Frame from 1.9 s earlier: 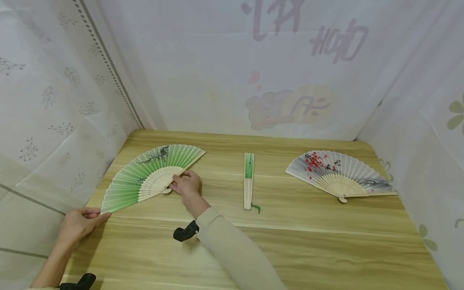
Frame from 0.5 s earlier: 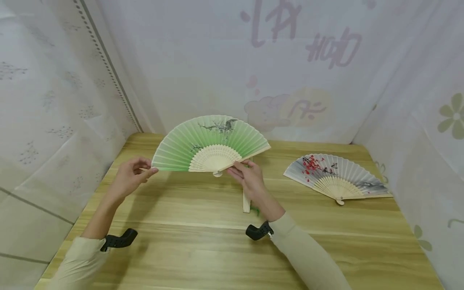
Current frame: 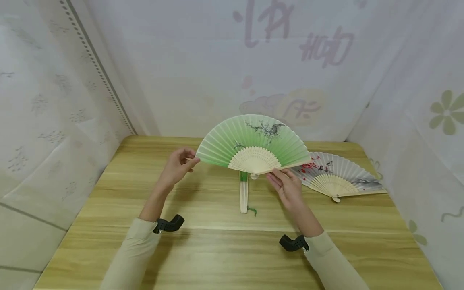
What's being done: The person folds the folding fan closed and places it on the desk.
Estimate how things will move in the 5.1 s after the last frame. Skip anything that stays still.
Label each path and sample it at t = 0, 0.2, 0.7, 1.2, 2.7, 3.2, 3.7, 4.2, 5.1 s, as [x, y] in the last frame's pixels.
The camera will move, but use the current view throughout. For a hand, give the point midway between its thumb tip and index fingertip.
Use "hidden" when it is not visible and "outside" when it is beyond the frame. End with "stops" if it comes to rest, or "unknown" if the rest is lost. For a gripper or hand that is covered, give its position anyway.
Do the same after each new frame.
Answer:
left hand: [191, 159] [193, 159] [184, 161] [183, 160] [189, 152] [191, 148] [193, 146] [196, 143] [199, 143]
right hand: [270, 171] [271, 173] [261, 172] [260, 170] [260, 168] stops

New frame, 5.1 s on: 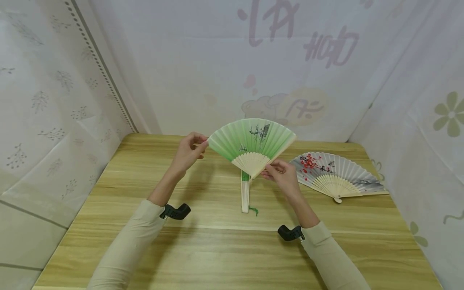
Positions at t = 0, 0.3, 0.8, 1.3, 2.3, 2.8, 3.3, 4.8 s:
left hand: [201, 142] [201, 142] [202, 141] [203, 139] [208, 137] [212, 135] [215, 134] [221, 129]
right hand: [260, 166] [259, 166] [257, 165] [255, 164] [252, 165] [251, 166] [250, 167] [244, 167]

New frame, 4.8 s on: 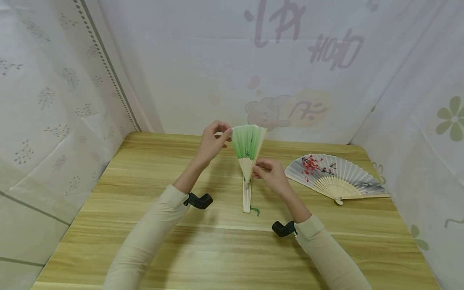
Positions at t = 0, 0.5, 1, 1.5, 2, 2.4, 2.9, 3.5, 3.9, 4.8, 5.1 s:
left hand: [225, 129] [229, 129] [231, 129] [231, 129] [229, 129] [230, 131] [230, 131] [231, 131] [233, 132] stops
right hand: [247, 168] [245, 168] [244, 168] [245, 169] [244, 170] [245, 170] [243, 171] [242, 172] stops

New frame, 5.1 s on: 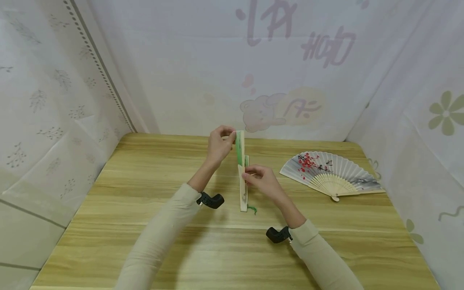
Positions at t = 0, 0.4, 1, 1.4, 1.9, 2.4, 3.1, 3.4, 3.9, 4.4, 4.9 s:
green folding fan: [241, 162] [241, 163] [245, 163] [244, 167] [240, 170] [233, 173] [224, 175] [221, 177] [217, 178] [215, 180] [213, 182]
left hand: [230, 132] [231, 132] [236, 161] [234, 172] [231, 174] [224, 176] [214, 179] [210, 181] [206, 182] [204, 184] [202, 186]
right hand: [237, 174] [238, 173] [240, 172] [241, 175] [238, 178] [231, 179] [221, 181] [217, 183] [214, 184] [211, 187] [210, 189]

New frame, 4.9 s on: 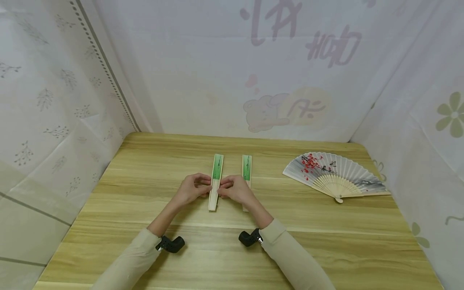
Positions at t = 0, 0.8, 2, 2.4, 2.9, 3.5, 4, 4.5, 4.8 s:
left hand: [205, 185] [207, 182] [244, 171] [257, 171] [273, 179] [279, 180] [278, 176] stops
right hand: [212, 189] [225, 182] [271, 176] [284, 180] [297, 186] [315, 192] [337, 195] [358, 200] [363, 202]

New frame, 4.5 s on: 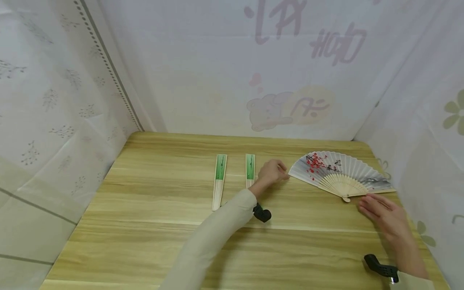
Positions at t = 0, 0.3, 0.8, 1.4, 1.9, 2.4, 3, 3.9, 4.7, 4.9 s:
white folding fan with red blossoms: [339, 173] [338, 173] [339, 173] [339, 173] [339, 173] [339, 173] [341, 173] [319, 156] [265, 149] [258, 148]
left hand: [283, 175] [285, 174] [285, 174] [285, 174] [285, 174] [286, 174] [285, 174] [260, 157] [202, 158] [195, 156]
right hand: [363, 199] [367, 200] [366, 199] [360, 196] [358, 194] [356, 193] [357, 191] [336, 183] [282, 172] [274, 171]

